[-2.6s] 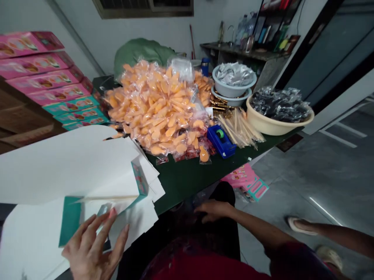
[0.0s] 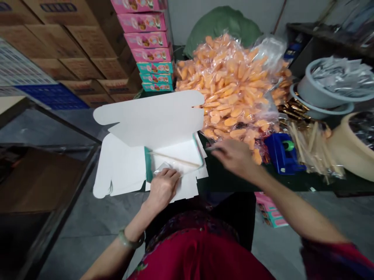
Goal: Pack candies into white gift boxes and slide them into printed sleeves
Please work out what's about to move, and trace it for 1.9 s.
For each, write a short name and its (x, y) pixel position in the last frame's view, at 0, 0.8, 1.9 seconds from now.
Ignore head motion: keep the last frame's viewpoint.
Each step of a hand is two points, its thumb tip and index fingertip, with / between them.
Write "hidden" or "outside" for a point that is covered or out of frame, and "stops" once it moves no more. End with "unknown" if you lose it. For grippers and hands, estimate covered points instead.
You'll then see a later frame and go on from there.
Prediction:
teal printed gift box with white interior: (172, 156) (165, 160) (177, 143)
small round wrapped piece: (209, 146) (183, 149) hidden
left hand: (176, 177)/(180, 177) (170, 174)/(176, 172) (174, 138)/(168, 139)
right hand: (217, 149)/(213, 151) (277, 90)/(278, 81) (196, 148)/(199, 146)

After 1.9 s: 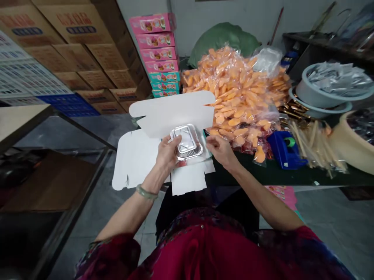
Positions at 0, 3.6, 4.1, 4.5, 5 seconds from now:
foil tray: (187, 141) (196, 148) stops
wrapped orange candy: hidden hidden hidden (217, 130) (187, 139)
wrapped orange candy: hidden hidden hidden (280, 89) (230, 129)
left hand: (185, 134)/(179, 136) (242, 119)/(234, 121) (237, 125)/(234, 125) (241, 129)/(236, 126) (184, 135)/(181, 131)
right hand: (204, 143)/(207, 142) (269, 100)/(271, 95) (261, 107)/(261, 100) (272, 92)/(269, 88) (229, 135)/(231, 129)

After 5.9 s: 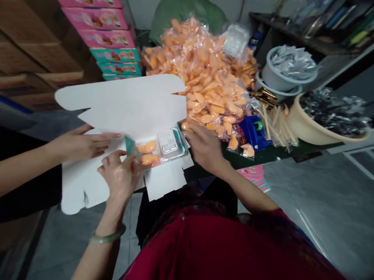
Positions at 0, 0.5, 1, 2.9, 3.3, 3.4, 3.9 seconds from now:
teal printed gift box with white interior: (155, 144) (158, 145) (155, 145) (159, 145) (162, 154) stops
wrapped orange candy: (150, 159) (153, 161) (148, 163) (153, 174) stops
wrapped orange candy: (248, 151) (250, 143) (147, 154) hidden hidden hidden hidden
gold foil packet: hidden hidden hidden hidden (226, 97) (202, 125) (144, 153)
left hand: (133, 160)/(135, 158) (151, 167)/(153, 161) (152, 170)/(132, 153) (158, 165)/(147, 144) (166, 184)/(161, 149) (169, 183)/(161, 149) (174, 182)/(166, 157)
right hand: (193, 138)/(181, 132) (247, 145)/(249, 139) (143, 151)/(143, 153) unknown

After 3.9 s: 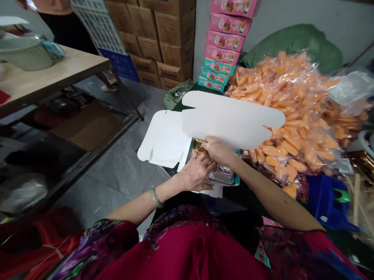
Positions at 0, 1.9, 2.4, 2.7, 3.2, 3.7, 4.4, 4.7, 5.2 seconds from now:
teal printed gift box with white interior: (213, 156) (207, 152) (210, 162) (211, 147) (209, 148) (209, 148) (210, 151) (212, 151) (212, 154)
left hand: (212, 188)/(216, 163) (185, 133)/(184, 131) (188, 174)/(189, 152) unknown
right hand: (205, 148)/(204, 153) (231, 147)/(229, 134) unknown

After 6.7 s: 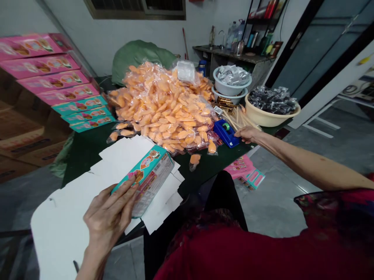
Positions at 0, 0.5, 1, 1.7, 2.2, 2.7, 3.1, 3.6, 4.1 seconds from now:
teal printed gift box with white interior: (146, 180) (146, 179) (145, 178) (138, 175) (140, 173) (141, 178) stops
strip of clear tape: hidden (235, 141) (238, 146) (150, 166) (153, 163) hidden hidden hidden hidden
left hand: (134, 194)/(139, 183) (134, 194)/(138, 181) (133, 195)/(137, 182) (135, 191)/(142, 184) (134, 191)/(140, 183) (134, 191)/(134, 184) (134, 190)/(134, 185) (134, 191)/(135, 185) (135, 191)/(131, 190)
right hand: (233, 136)/(235, 137) (229, 133)/(235, 134) (235, 146)/(238, 148) (139, 163)/(155, 168) (147, 158)/(160, 167) (192, 158)/(195, 159) (232, 137)/(236, 137) (236, 145)/(239, 144) (233, 155)/(235, 157)

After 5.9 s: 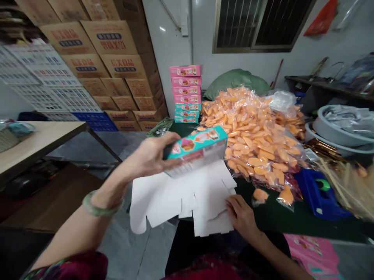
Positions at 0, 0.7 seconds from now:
teal printed gift box with white interior: (199, 152) (184, 124)

